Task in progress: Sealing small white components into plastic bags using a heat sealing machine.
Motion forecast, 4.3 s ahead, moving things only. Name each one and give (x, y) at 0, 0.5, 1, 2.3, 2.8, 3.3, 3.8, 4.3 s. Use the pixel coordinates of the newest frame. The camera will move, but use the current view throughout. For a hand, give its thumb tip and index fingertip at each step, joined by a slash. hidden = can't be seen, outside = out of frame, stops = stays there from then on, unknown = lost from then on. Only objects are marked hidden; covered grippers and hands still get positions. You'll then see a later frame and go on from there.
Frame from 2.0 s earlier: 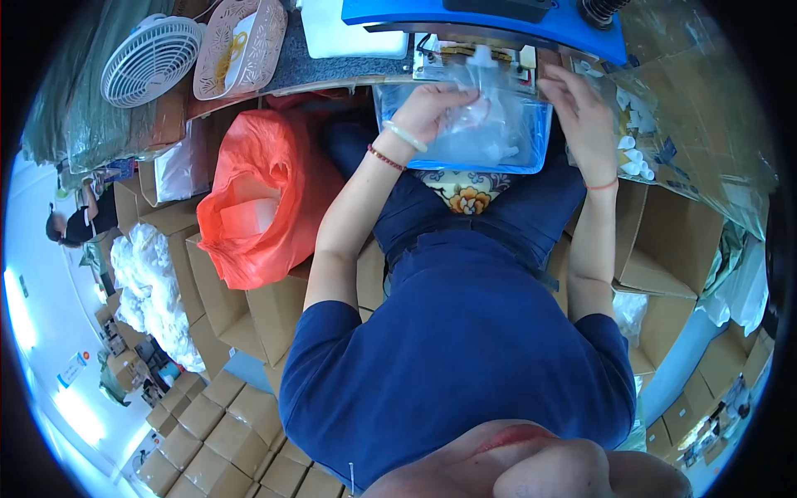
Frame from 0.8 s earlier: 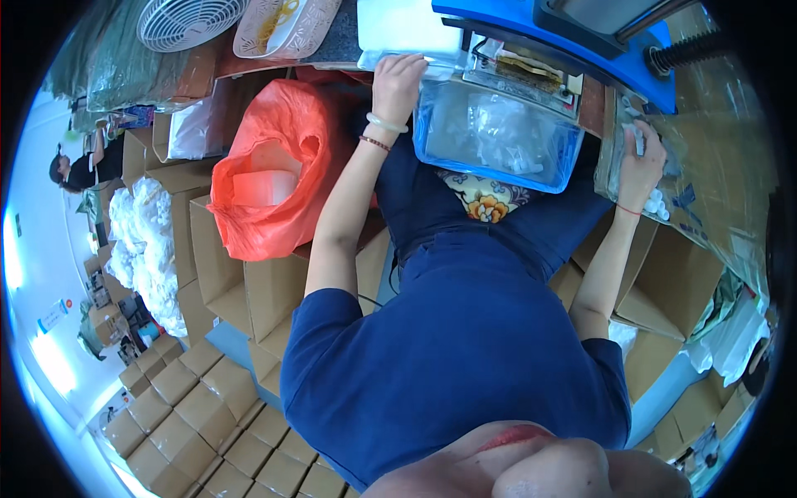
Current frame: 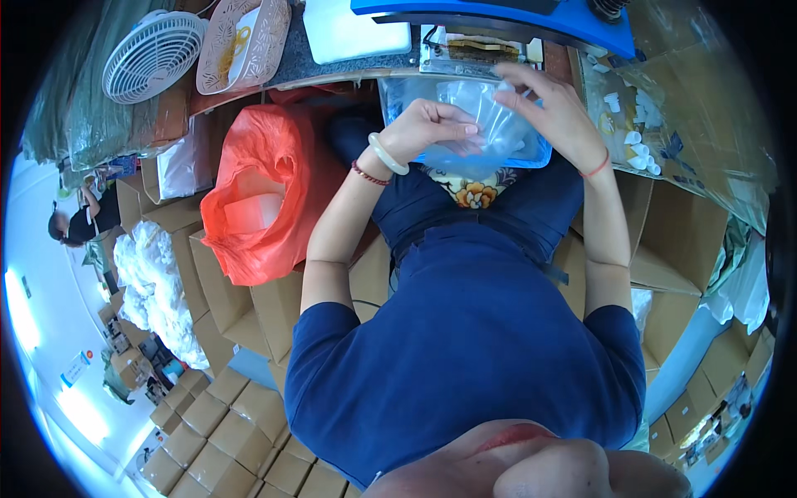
clear plastic pouch: (483, 124) (478, 83) (478, 83) hidden hidden hidden hidden hidden
clear plastic pouch: hidden hidden (407, 75) (469, 99) (469, 99) hidden hidden hidden
clear plastic pouch: hidden hidden hidden (374, 69) (362, 66) (466, 97) (477, 112) (485, 95)
white plastic spout: hidden hidden (501, 111) hidden (478, 71) hidden hidden hidden
white plastic spout: hidden hidden hidden hidden hidden (519, 126) (508, 104) hidden
left hand: (470, 129)/(479, 129) (442, 67)/(443, 66) (399, 92)/(396, 80) (392, 84)/(390, 65) (382, 73)/(382, 63) (455, 105)/(455, 97) (472, 123)/(475, 118) (464, 71)/(474, 70)
right hand: (502, 97)/(503, 78) (597, 91)/(599, 79) (500, 120)/(499, 101) (595, 86)/(602, 78) (596, 98)/(597, 85) (529, 131)/(524, 116) (519, 103)/(514, 86) (619, 115)/(623, 107)

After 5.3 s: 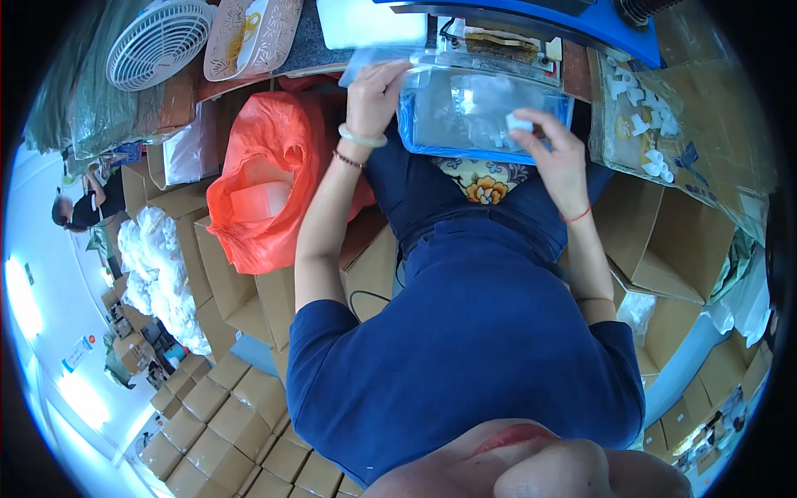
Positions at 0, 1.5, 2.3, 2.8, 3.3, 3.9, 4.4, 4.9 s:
clear plastic pouch: (386, 65) (499, 82) hidden hidden hidden hidden hidden hidden
clear plastic pouch: hidden (372, 51) (502, 107) (498, 75) (498, 75) hidden hidden hidden
clear plastic pouch: hidden hidden hidden (386, 44) (466, 94) (502, 89) (499, 82) (499, 82)
clear plastic pouch: hidden hidden hidden hidden hidden hidden (368, 59) (472, 110)
white plastic spout: hidden (626, 94) (511, 55) (505, 48) (499, 40) hidden hidden hidden
white plastic spout: hidden hidden hidden hidden (523, 88) (500, 40) (502, 47) (504, 56)
left hand: (404, 75)/(409, 64) (388, 68)/(390, 55) (483, 89)/(495, 89) (400, 58)/(391, 34) (445, 104)/(443, 94) (484, 69)/(494, 69) (387, 74)/(388, 59) (466, 114)/(466, 104)
right hand: (515, 135)/(516, 116) (617, 96)/(628, 84) (567, 82)/(571, 64) (623, 103)/(622, 83) (529, 107)/(532, 87) (612, 82)/(621, 65) (617, 97)/(619, 84) (515, 98)/(518, 77)

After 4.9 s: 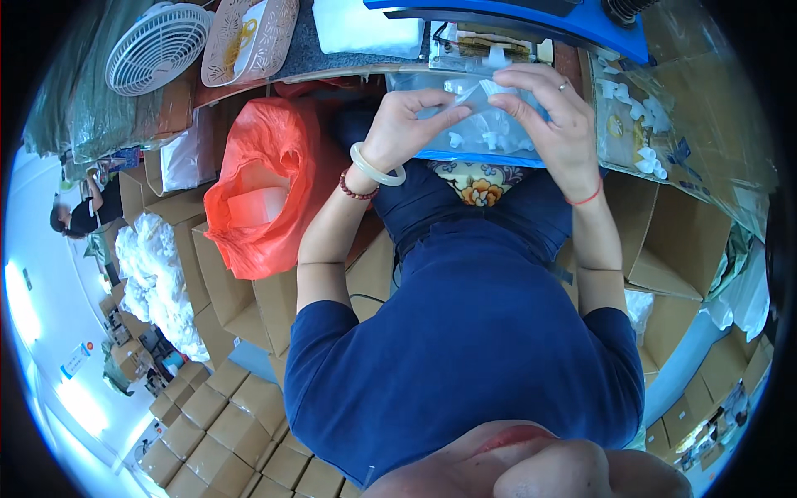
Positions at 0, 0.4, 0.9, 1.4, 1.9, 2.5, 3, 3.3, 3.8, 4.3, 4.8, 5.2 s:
clear plastic pouch: (463, 107) (496, 93) (495, 75) (495, 75) hidden hidden hidden hidden hidden hidden hidden hidden
clear plastic pouch: hidden hidden (371, 54) (471, 105) (494, 85) (493, 87) hidden hidden hidden hidden hidden hidden
clear plastic pouch: hidden hidden hidden hidden hidden (379, 67) (453, 97) (480, 103) (502, 80) (489, 70) (489, 70) hidden
clear plastic pouch: hidden hidden hidden hidden hidden hidden hidden hidden hidden (376, 52) (458, 94) (489, 121)
white plastic spout: (496, 88) (495, 43) (495, 43) (494, 43) hidden hidden hidden hidden hidden hidden hidden hidden
white plastic spout: hidden hidden (618, 89) (499, 93) hidden hidden hidden hidden hidden hidden hidden hidden
white plastic spout: hidden hidden hidden hidden hidden (615, 85) (556, 112) (517, 76) (497, 39) (494, 39) (491, 38) hidden
white plastic spout: hidden hidden hidden hidden hidden hidden hidden hidden hidden hidden (515, 87) (507, 68)
left hand: (460, 115)/(460, 105) (479, 80)/(492, 84) (381, 69)/(385, 56) (457, 109)/(455, 98) (481, 71)/(492, 73) (397, 76)/(393, 55) (429, 96)/(426, 84) (463, 107)/(462, 97) (480, 79)/(493, 82) (394, 66)/(391, 46) (442, 104)/(443, 92) (475, 108)/(483, 109)
right hand: (507, 97)/(510, 76) (571, 76)/(574, 57) (604, 91)/(610, 77) (512, 102)/(515, 77) (619, 85)/(624, 75) (611, 87)/(620, 76) (555, 118)/(553, 95) (523, 93)/(524, 67) (585, 82)/(588, 67) (618, 88)/(625, 82) (511, 107)/(518, 78) (529, 83)/(529, 64)

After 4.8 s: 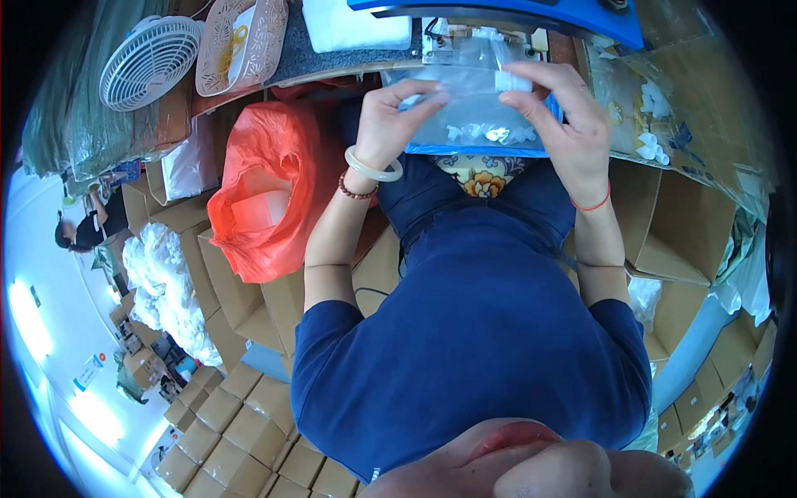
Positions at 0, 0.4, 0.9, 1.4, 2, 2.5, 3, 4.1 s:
clear plastic pouch: (456, 90) (488, 115) (490, 78) (490, 78) hidden hidden hidden hidden
clear plastic pouch: hidden hidden hidden hidden (411, 62) (480, 106) (492, 88) (476, 101)
white plastic spout: (512, 82) (504, 62) hidden hidden hidden hidden hidden hidden
white plastic spout: hidden hidden hidden hidden (608, 89) (512, 96) hidden hidden
left hand: (440, 101)/(440, 89) (474, 103)/(482, 104) (396, 35)/(387, 28) (367, 33)/(331, 19) (415, 73)/(412, 64) (477, 116)/(478, 110) (486, 66)/(493, 72) (386, 61)/(387, 53)
right hand: (509, 103)/(514, 72) (526, 76)/(526, 57) (617, 79)/(632, 70) (609, 79)/(615, 66) (605, 93)/(607, 79) (517, 102)/(516, 81) (624, 106)/(628, 100) (614, 91)/(617, 76)

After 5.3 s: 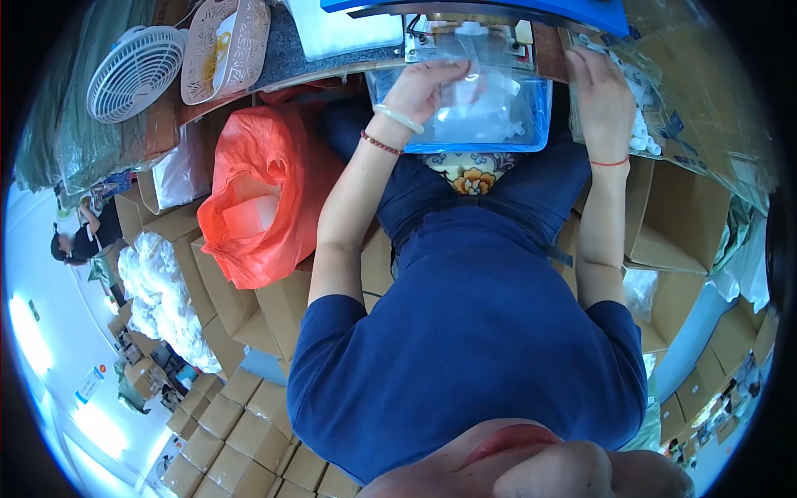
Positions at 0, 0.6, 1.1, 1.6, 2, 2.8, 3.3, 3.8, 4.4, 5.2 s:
clear plastic pouch: hidden (354, 53) (452, 98) (477, 83) (478, 78) hidden hidden hidden hidden hidden
clear plastic pouch: hidden hidden hidden hidden (360, 51) (468, 116) (464, 60) (464, 60) hidden hidden
clear plastic pouch: hidden hidden hidden hidden hidden hidden hidden (417, 74) (475, 79) (475, 78)
white plastic spout: (471, 30) (468, 42) (466, 54) hidden hidden hidden hidden hidden hidden hidden
white plastic spout: hidden (609, 73) (481, 78) hidden hidden hidden hidden hidden hidden hidden
white plastic spout: hidden hidden hidden hidden (621, 93) (486, 80) hidden hidden hidden hidden
white plastic spout: hidden hidden hidden hidden hidden hidden (604, 65) (488, 79) (473, 33) hidden
left hand: (460, 68)/(474, 69) (364, 73)/(365, 62) (439, 102)/(440, 93) (463, 62)/(477, 65) (380, 68)/(378, 53) (465, 115)/(473, 112) (419, 50)/(415, 43) (396, 90)/(394, 80) (459, 75)/(471, 75) (364, 63)/(366, 50)
right hand: (571, 63)/(570, 46) (590, 81)/(597, 59) (493, 88)/(487, 65) (606, 112)/(610, 100) (605, 84)/(612, 71) (494, 83)/(496, 68) (595, 69)/(601, 54) (491, 98)/(489, 75) (580, 80)/(585, 66) (594, 84)/(596, 71)

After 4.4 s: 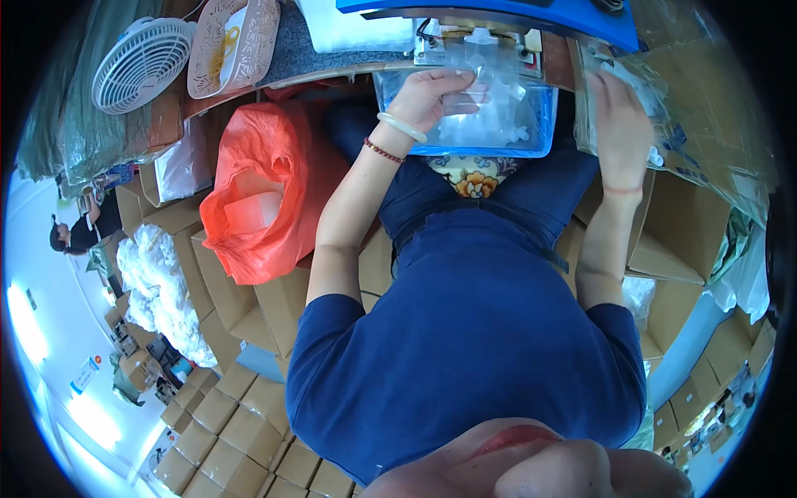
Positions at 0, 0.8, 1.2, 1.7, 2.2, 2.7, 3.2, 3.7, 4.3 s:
clear plastic pouch: hidden (362, 48) (442, 84) (359, 68) (458, 109) (478, 94) (480, 76) (480, 76) hidden
white plastic spout: hidden hidden (525, 109) (515, 91) (491, 92) (476, 40) hidden hidden hidden
left hand: (465, 80)/(477, 80) (371, 64)/(373, 52) (422, 92)/(423, 83) (377, 75)/(383, 65) (450, 107)/(448, 98) (471, 79)/(481, 79) (460, 131)/(465, 100) (450, 119)/(458, 97) (381, 26)/outside
right hand: (585, 90)/(590, 76) (598, 93)/(600, 80) (534, 121)/(535, 101) (520, 113)/(515, 93) (496, 102)/(499, 77) (552, 82)/(553, 65) (594, 82)/(590, 58) (598, 98)/(597, 76) (597, 91)/(606, 81)

